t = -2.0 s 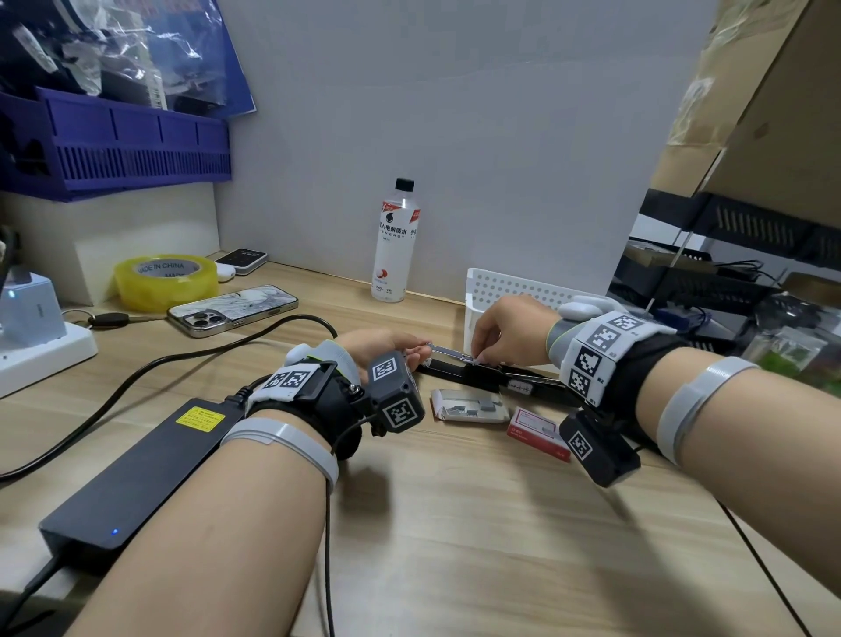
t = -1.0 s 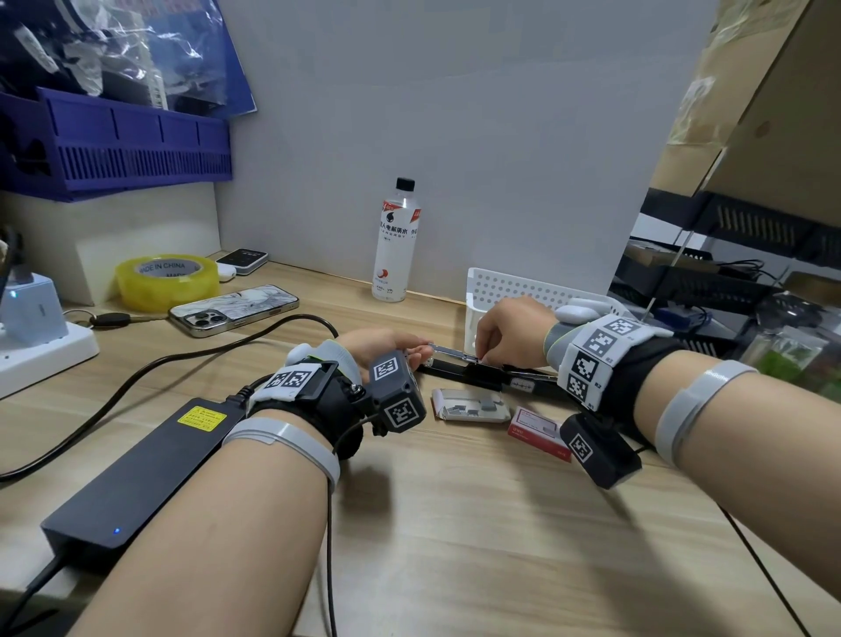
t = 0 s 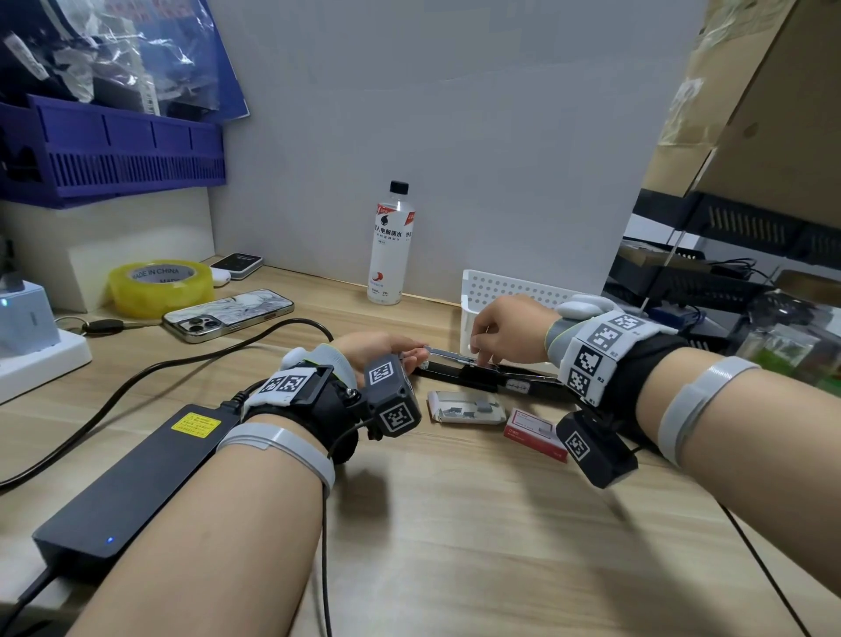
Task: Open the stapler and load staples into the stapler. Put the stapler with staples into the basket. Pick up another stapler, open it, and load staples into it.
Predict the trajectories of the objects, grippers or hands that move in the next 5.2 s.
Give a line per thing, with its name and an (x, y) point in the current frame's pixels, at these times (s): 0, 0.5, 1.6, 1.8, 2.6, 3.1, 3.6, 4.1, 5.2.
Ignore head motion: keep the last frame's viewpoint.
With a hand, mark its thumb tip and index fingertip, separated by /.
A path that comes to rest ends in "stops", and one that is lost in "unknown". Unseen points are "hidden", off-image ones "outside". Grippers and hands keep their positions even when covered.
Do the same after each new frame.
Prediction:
small black stapler: (478, 376) (491, 379) (458, 371) (458, 372) (468, 321) (527, 276) (482, 303) stops
large black stapler: hidden hidden hidden hidden (673, 451) (673, 451) (673, 451) (673, 451) (526, 373)
left hand: (426, 344)/(429, 353) (434, 355)/(432, 361) (434, 337)/(423, 358) (431, 345)/(418, 362) (452, 285)/(449, 318) (424, 282)/(433, 300) (430, 303)/(437, 316) (430, 340)/(449, 329) (510, 370)/(504, 352)
right hand: (477, 337)/(476, 353) (537, 378)/(526, 373) (458, 371)/(450, 356) (489, 386)/(476, 371) (487, 340)/(484, 332) (522, 278)/(525, 282) (472, 304)/(485, 307) (475, 300)/(483, 307) (555, 374)/(554, 355)

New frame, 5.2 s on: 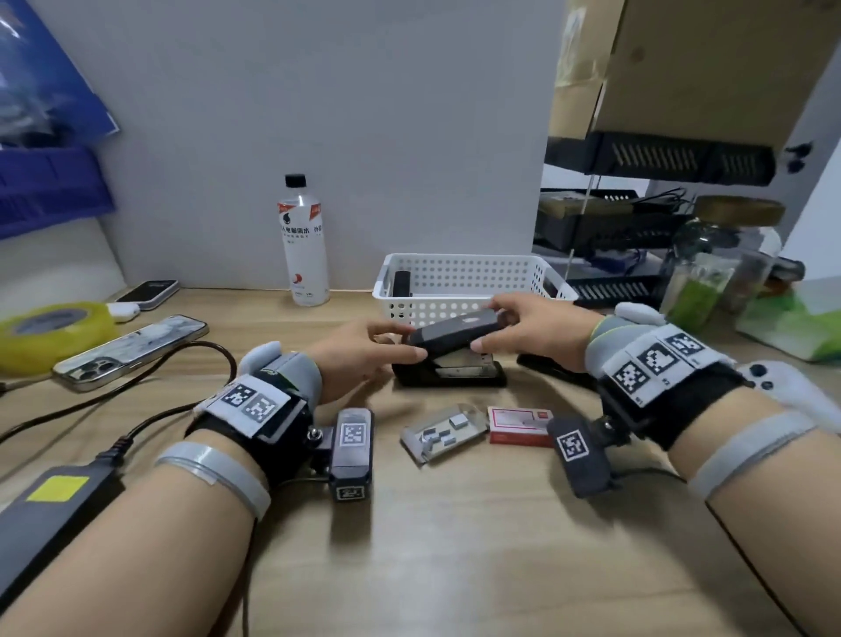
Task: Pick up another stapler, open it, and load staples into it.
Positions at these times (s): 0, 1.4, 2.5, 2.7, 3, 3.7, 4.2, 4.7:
large black stapler: (451, 352) (390, 340) stops
red staple box: (520, 426) (520, 426) (527, 421) (510, 394) (449, 386) (442, 395) stops
short staple strips: hidden (402, 377) hidden hidden hidden (411, 361) (426, 344) (414, 342)
left hand: (423, 355)/(420, 336) (411, 328)/(430, 363) (429, 378)/(437, 396) (437, 394)/(445, 407) (390, 356)/(395, 342) (415, 350)/(440, 350) (418, 345)/(432, 344) (408, 344)/(422, 340)
right hand: (470, 350)/(472, 330) (436, 324)/(438, 329) (518, 434)/(497, 403) (497, 404)/(483, 377) (435, 388)/(412, 358) (415, 364)/(415, 355) (435, 350)/(429, 344) (447, 333)/(440, 325)

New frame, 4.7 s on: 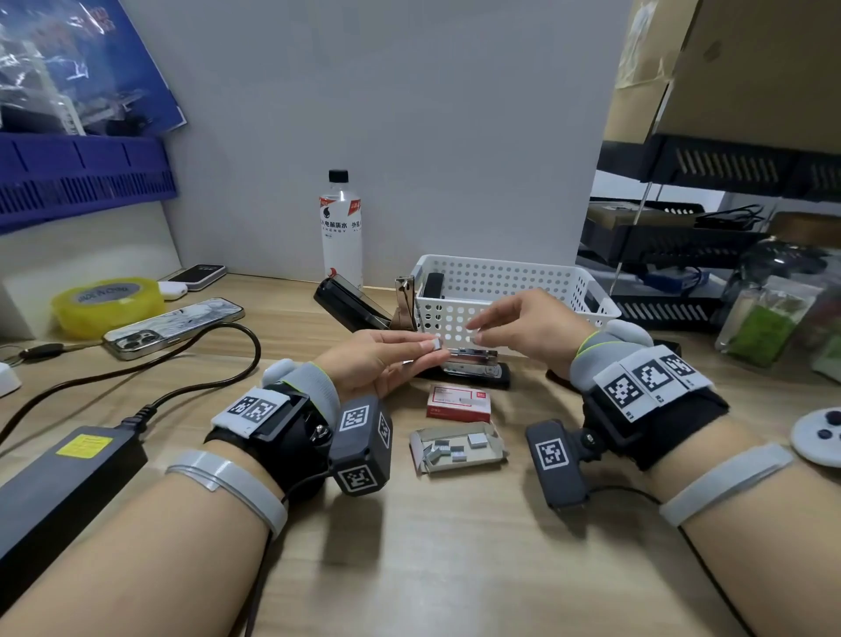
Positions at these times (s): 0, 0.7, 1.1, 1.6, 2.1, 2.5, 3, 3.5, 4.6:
short staple strips: (436, 344) (436, 346) (436, 346) (435, 346) (437, 347) (437, 346) (437, 347) (437, 347) (412, 366)
right hand: (473, 339)/(467, 329) (478, 348)/(476, 347) (476, 355)/(476, 351) (490, 358)/(479, 357) (486, 346)/(482, 344) (481, 354)/(478, 349) (481, 355)/(480, 348) (476, 344)/(475, 353) (462, 341)/(458, 336)

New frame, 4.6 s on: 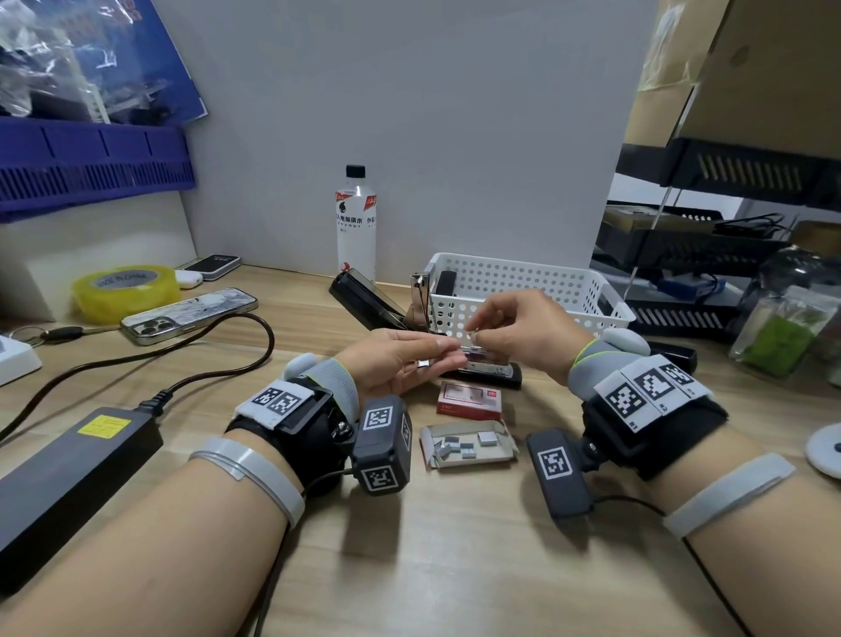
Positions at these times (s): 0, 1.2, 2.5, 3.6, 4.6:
left hand: (446, 345)/(460, 348) (430, 368)/(461, 356) (431, 366)/(460, 356) (452, 345)/(465, 353) (445, 345)/(452, 342)
right hand: (475, 340)/(470, 334) (484, 357)/(477, 349) (497, 358)/(493, 356) (468, 338)/(469, 336) (462, 351)/(459, 345)

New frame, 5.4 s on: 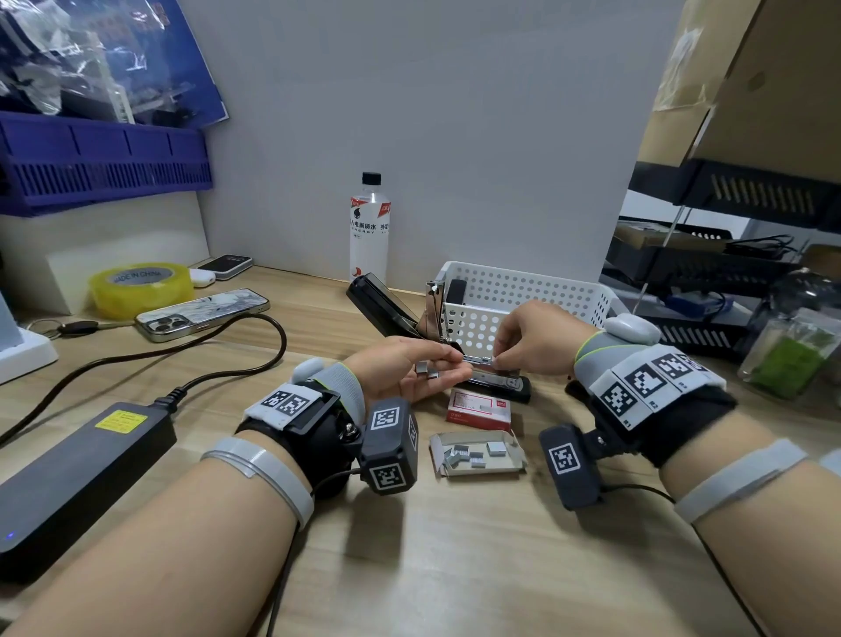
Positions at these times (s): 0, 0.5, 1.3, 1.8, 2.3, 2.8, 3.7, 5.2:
short staple strips: (427, 369) (426, 369) (444, 361) (431, 370) (427, 371) (421, 374) (417, 372) (466, 324)
left hand: (454, 352)/(464, 361) (454, 351)/(465, 361) (443, 356)/(478, 347) (465, 348)/(478, 362) (465, 347)/(476, 354) (454, 352)/(467, 364) (445, 344)/(459, 363) (442, 314)/(463, 326)
right hand: (496, 362)/(497, 361) (495, 362)/(496, 363) (451, 377)/(456, 362) (462, 344)/(464, 352) (462, 343)/(466, 339) (494, 348)/(488, 349) (481, 354)/(478, 355) (464, 328)/(459, 325)

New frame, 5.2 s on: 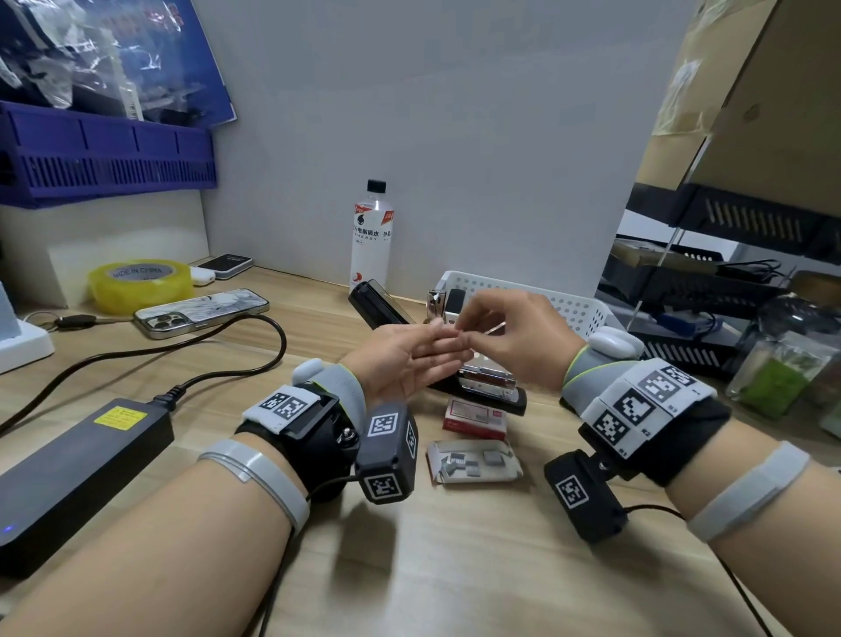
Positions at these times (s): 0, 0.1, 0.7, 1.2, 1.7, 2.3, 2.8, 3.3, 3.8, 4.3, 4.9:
short staple strips: (467, 334) (463, 332) (464, 365) (463, 369) hidden hidden hidden hidden hidden hidden hidden
left hand: (443, 323)/(463, 335) (449, 334)/(461, 332) (430, 337)/(440, 356) (429, 339)/(440, 357) (427, 340)/(437, 357) (426, 339)/(437, 358) (436, 343)/(444, 365) (473, 454)/(471, 441) (468, 458)/(461, 445) (443, 390)/(449, 393) (437, 378)/(448, 379)
right hand: (464, 338)/(460, 334) (465, 336)/(465, 332) (474, 365)/(466, 361) (473, 373)/(468, 367) (477, 348)/(470, 356) (465, 340)/(454, 356) (468, 358)/(454, 357) (492, 463)/(485, 446) (498, 371)/(498, 369) (466, 361)/(464, 360) (462, 364)/(464, 364)

